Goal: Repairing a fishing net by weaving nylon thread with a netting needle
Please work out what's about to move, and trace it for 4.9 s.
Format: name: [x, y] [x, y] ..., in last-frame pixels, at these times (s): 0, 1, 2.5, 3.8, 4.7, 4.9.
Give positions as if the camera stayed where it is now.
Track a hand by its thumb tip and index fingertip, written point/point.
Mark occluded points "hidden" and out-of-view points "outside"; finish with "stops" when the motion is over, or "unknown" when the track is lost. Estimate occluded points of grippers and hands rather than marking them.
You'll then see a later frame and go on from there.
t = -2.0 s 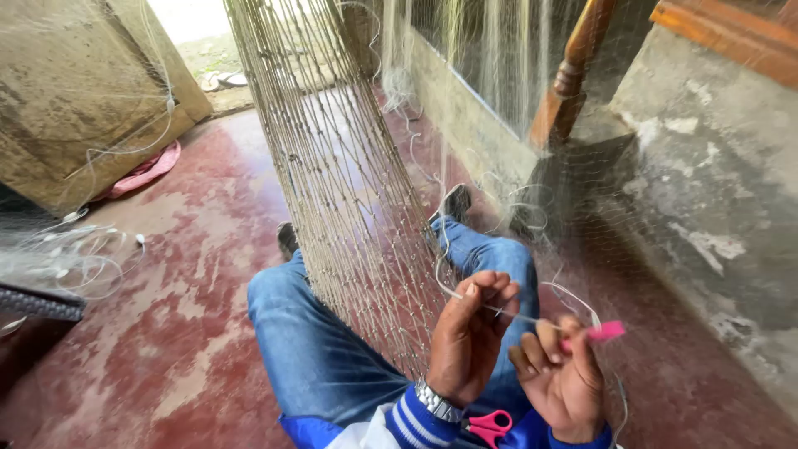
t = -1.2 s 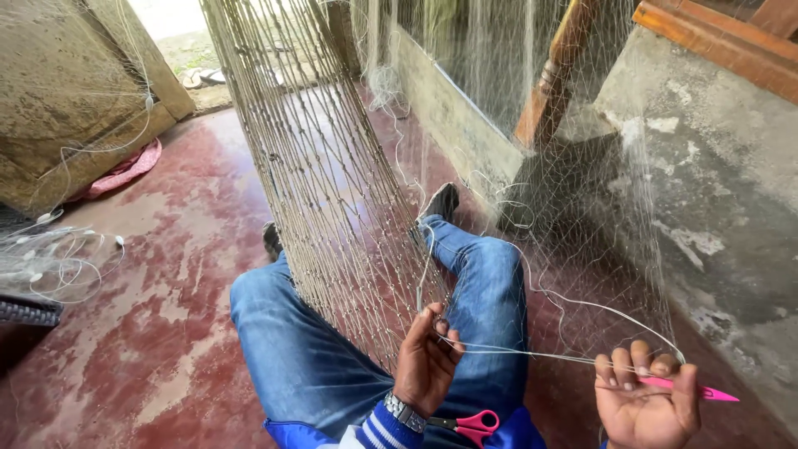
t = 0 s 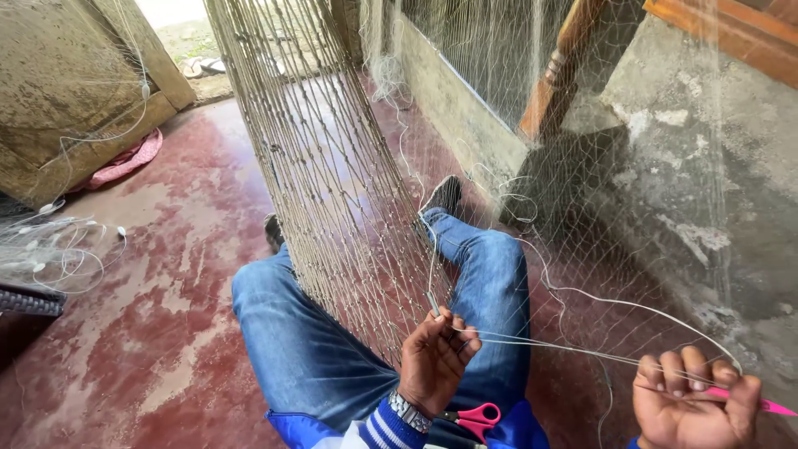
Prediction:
pink netting needle: [751, 402] [750, 407] [472, 418] [519, 380] [519, 374] [516, 373]
pink-handled scissors: [470, 419] [470, 419] hidden [493, 369] [493, 362] [490, 361]
clear nylon fishing net with white edge cord: [592, 249] [590, 254] [493, 254] stops
left hand: [444, 321]/[445, 319] [449, 325]/[441, 349] [458, 350]/[430, 335] [472, 355]/[441, 341] [456, 338]/[430, 335] [458, 342]/[428, 336]
right hand: [752, 382]/[729, 383] [748, 385]/[726, 387] [465, 422]/[455, 412] [487, 365]/[479, 360] [487, 361]/[484, 352] [484, 360]/[482, 353]

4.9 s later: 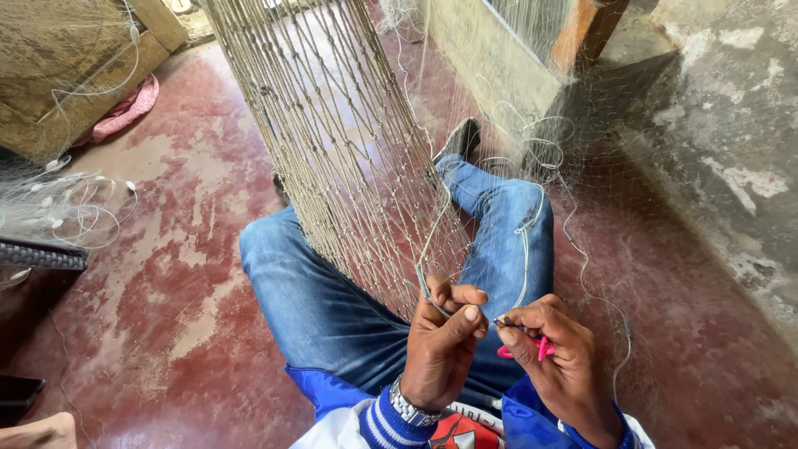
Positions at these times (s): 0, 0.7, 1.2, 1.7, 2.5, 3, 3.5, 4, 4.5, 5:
pink netting needle: [542, 348] [535, 348] [535, 351] [535, 352] [537, 346] [533, 340] [531, 337] [523, 332] [516, 330] [524, 337]
pink-handled scissors: [515, 340] [518, 341] [520, 344] [520, 345] [511, 338] [511, 333] [519, 320] [510, 308] stops
left hand: [477, 313]/[444, 305] [487, 317]/[451, 311] [488, 316]/[455, 310] [487, 315]/[456, 311] [475, 303]/[459, 290] [471, 295]/[453, 281] [473, 298]/[457, 286] [477, 301]/[462, 291] [484, 305]/[471, 295] [478, 298]/[462, 290]
right hand: [506, 333]/[504, 325] [504, 330]/[502, 319] [508, 329]/[500, 316] [508, 331]/[497, 317] [504, 333]/[501, 320] [502, 322]/[504, 314] [505, 317]/[508, 303] [498, 315]/[505, 298] [500, 308]/[500, 296] [505, 314]/[504, 297]

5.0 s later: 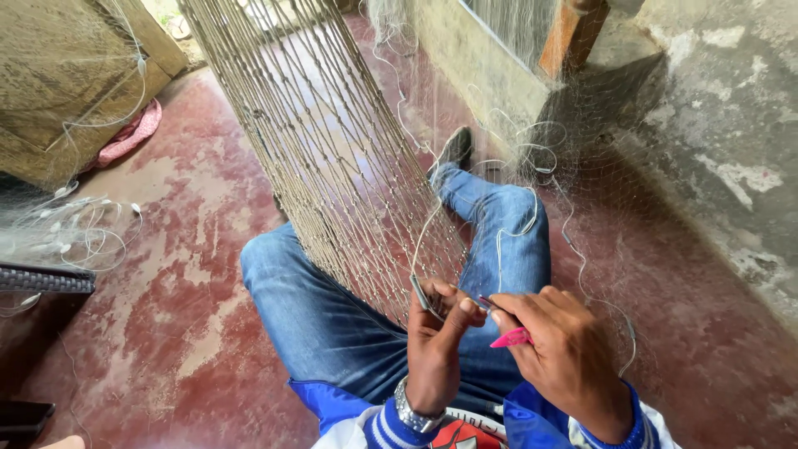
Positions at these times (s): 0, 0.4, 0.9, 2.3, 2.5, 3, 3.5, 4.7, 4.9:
pink netting needle: [512, 338] [480, 381] [478, 354] outside outside [784, 372] [771, 374] [659, 367] [671, 362]
pink-handled scissors: [493, 308] [475, 336] [461, 357] [501, 375] stops
clear nylon fishing net with white edge cord: [506, 227] [522, 217] [536, 198] [637, 206] [639, 214] [620, 215] [627, 215] [579, 219] [579, 219]
left hand: [467, 302]/[451, 294] [446, 274]/[449, 283] [406, 267]/[427, 267] [428, 273]/[434, 269] [433, 276]/[435, 273] [429, 276]/[431, 272] [419, 272]/[421, 269] [484, 305]/[496, 307] [482, 310]/[494, 313]
right hand: [493, 316]/[492, 300] [476, 379]/[474, 375] [475, 358]/[468, 344] outside/[790, 322] outside/[790, 328] [781, 342]/[767, 323] [768, 346]/[752, 326] [652, 358]/[646, 352] [669, 360]/[662, 360]

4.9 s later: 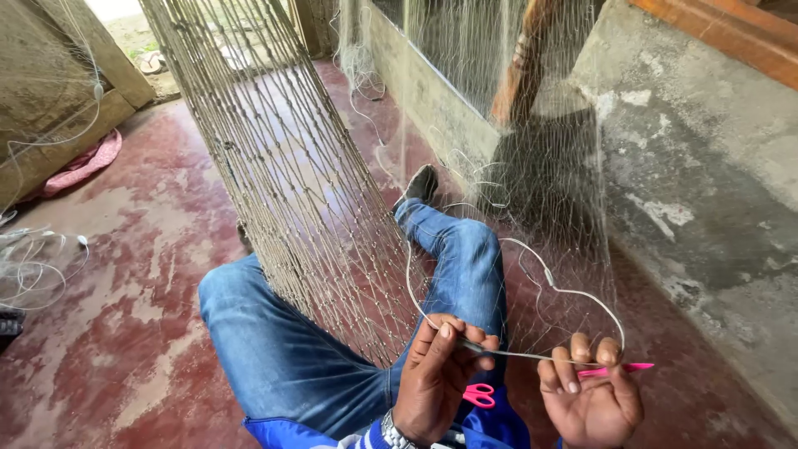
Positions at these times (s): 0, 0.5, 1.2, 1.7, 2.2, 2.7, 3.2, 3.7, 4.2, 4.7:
pink netting needle: [614, 369] [631, 365] [601, 358] [595, 355] [592, 355] [587, 350] [530, 321] [480, 325] [478, 314] [500, 317]
clear nylon fishing net with white edge cord: [530, 243] [543, 248] [523, 245] [520, 246] [518, 246] [509, 244] [484, 232] [476, 235] stops
left hand: [449, 329]/[459, 331] [438, 317]/[446, 316] [411, 305]/[413, 306] [428, 293]/[429, 296] [412, 285]/[426, 296] [416, 287]/[416, 292] [435, 300]/[417, 289] [449, 316]/[432, 298] [455, 320]/[432, 301] [457, 322]/[431, 313]
right hand: [613, 368]/[606, 368] [639, 362]/[632, 370] [608, 354]/[599, 362] [602, 349]/[590, 360] [596, 350]/[585, 360] [591, 343]/[582, 350] [528, 318]/[534, 315] [491, 339]/[483, 326] [489, 328]/[484, 314] [474, 328]/[470, 320]

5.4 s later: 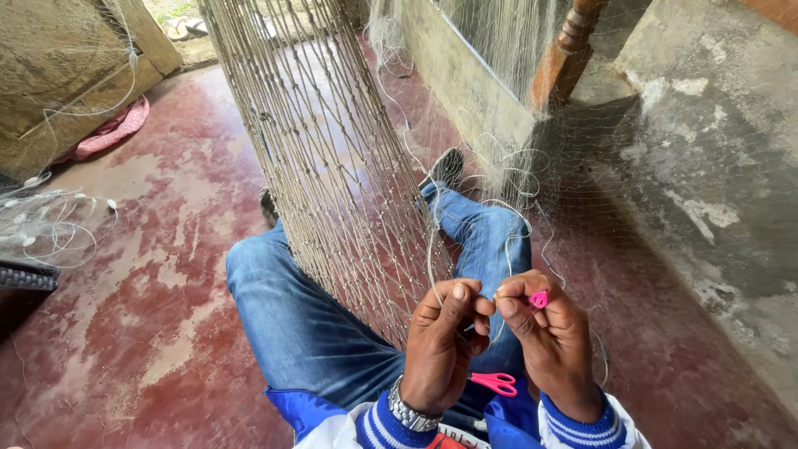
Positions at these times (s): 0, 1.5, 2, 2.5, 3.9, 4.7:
pink netting needle: [539, 299] [516, 295] [488, 292] [527, 390] [537, 352] [531, 378]
left hand: [461, 290]/[476, 288] [467, 298]/[474, 306] [476, 304]/[483, 306] [464, 295]/[469, 305] [466, 301]/[472, 310] [494, 320]/[471, 301]
right hand: [508, 303]/[504, 298] [537, 296]/[518, 284] [507, 316]/[507, 279] [555, 426]/[533, 403] [526, 341]/[517, 327] [518, 377]/[491, 364]

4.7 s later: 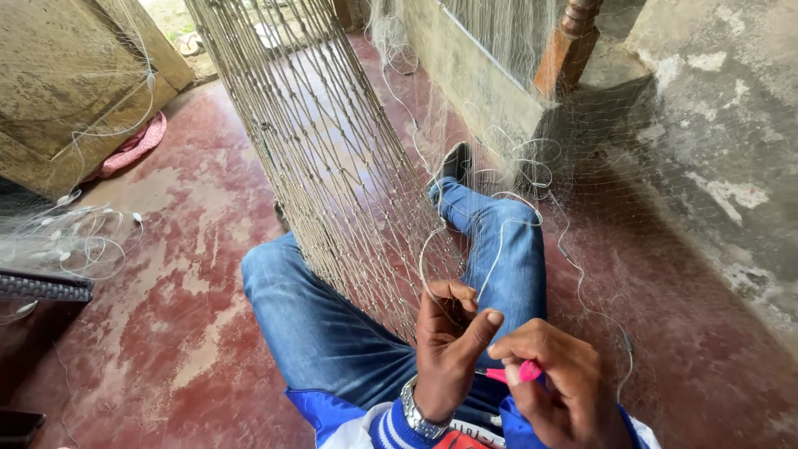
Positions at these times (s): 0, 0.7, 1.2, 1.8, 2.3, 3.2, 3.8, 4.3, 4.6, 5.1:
pink netting needle: [529, 370] [493, 291] [463, 304] [711, 410] [506, 349] [483, 312] [460, 312] [525, 384] [492, 296] [481, 333]
left hand: [495, 314]/[471, 296] [447, 285]/[452, 311] [473, 299]/[477, 307] [458, 292]/[464, 310] [459, 291]/[463, 311] [413, 294]/[419, 306] [448, 317]/[439, 304] [452, 298]/[430, 307] [442, 293]/[431, 311] [451, 297]/[441, 314]
right hand: [515, 370]/[490, 358] [500, 295]/[485, 280] [475, 315]/[468, 281] [706, 420]/[688, 401] [501, 343]/[484, 324] [495, 318]/[490, 303] [467, 331]/[464, 293] [530, 411]/[520, 394] [503, 294]/[495, 286] [492, 336]/[474, 305]

